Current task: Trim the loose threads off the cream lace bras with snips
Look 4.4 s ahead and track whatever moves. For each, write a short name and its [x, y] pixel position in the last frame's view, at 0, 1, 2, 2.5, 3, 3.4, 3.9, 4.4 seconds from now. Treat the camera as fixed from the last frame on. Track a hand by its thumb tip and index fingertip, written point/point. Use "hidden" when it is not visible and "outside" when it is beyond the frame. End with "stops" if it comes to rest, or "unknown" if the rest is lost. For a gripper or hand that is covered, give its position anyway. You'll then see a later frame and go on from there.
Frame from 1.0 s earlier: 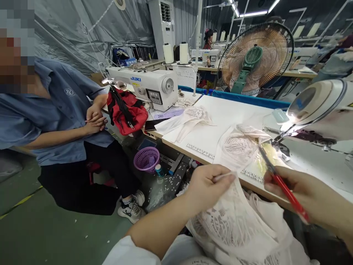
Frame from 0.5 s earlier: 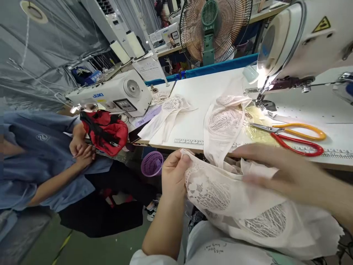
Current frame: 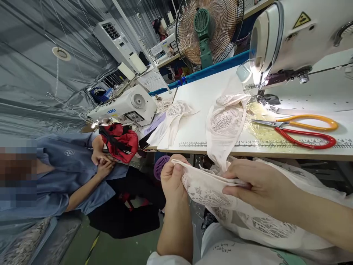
cream lace bra: [232, 202] [222, 207] [244, 209] [228, 229] [239, 190] [245, 191] outside [265, 214]
left hand: [182, 163]/[184, 165] [192, 175]/[192, 174] [224, 169]/[224, 177] [177, 177]/[173, 181] [190, 158]/[185, 160] [188, 158]/[182, 161] [203, 204]/[201, 202] [213, 168]/[209, 169]
right hand: [223, 186]/[224, 186] [240, 191]/[240, 191] [257, 193]/[266, 195] unknown

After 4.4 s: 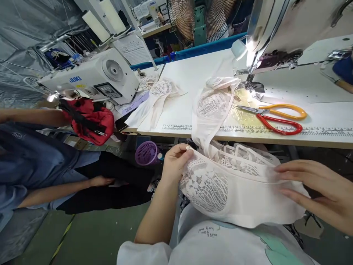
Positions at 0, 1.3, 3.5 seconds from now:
cream lace bra: [237, 191] [231, 176] [230, 181]
left hand: [194, 150]/[189, 152] [185, 154]/[180, 154] [226, 138]/[228, 143]
right hand: [281, 189]/[274, 181] [296, 170]/[298, 179] [245, 142]/[239, 133]

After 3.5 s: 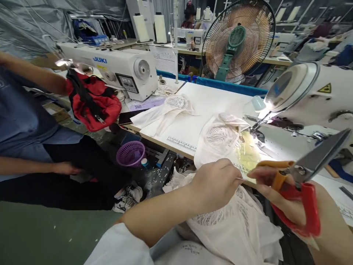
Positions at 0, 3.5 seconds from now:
red and orange handled scissors: [301, 180] [279, 209]
cream lace bra: [234, 225] [225, 218]
left hand: [241, 179]/[238, 183] [242, 179]/[229, 183]
right hand: [255, 188]/[250, 177] [250, 196]/[263, 209]

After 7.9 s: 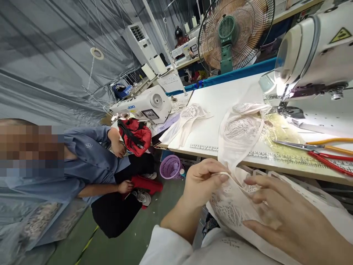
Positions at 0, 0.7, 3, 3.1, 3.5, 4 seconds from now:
cream lace bra: [245, 213] [255, 213] [258, 181] [246, 150] [235, 170] [240, 175]
left hand: [230, 178]/[228, 175] [213, 173]/[209, 171] [218, 165]/[218, 155] [211, 161]/[212, 158] [220, 186]/[220, 182] [220, 192]/[226, 191]
right hand: [246, 215]/[254, 206] [262, 206]/[267, 212] unknown

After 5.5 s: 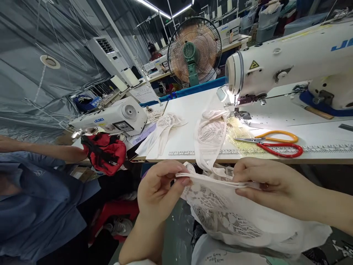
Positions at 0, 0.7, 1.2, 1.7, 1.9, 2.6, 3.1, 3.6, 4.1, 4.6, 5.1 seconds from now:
cream lace bra: [232, 208] [216, 217] [210, 223] [223, 228] [231, 217] [238, 213] [236, 203] [231, 202] [231, 203] stops
left hand: [187, 179]/[182, 172] [192, 183]/[185, 183] [191, 191]/[183, 183] [185, 195]/[185, 193] [182, 185]/[180, 186] [212, 172]/[211, 158] [224, 168]/[221, 148] [223, 170]/[220, 175] [220, 169]/[215, 172] stops

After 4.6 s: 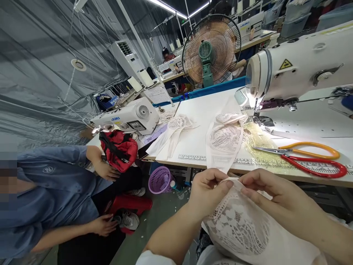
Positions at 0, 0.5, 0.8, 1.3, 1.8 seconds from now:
left hand: [237, 183]/[228, 184] [236, 183]/[228, 185] [238, 186]/[231, 187] [244, 188]/[235, 187] [246, 187]/[240, 188]
right hand: [243, 188]/[241, 190] [240, 187]/[241, 195] [241, 190]/[244, 201] [242, 190]/[250, 203] [243, 190]/[251, 199]

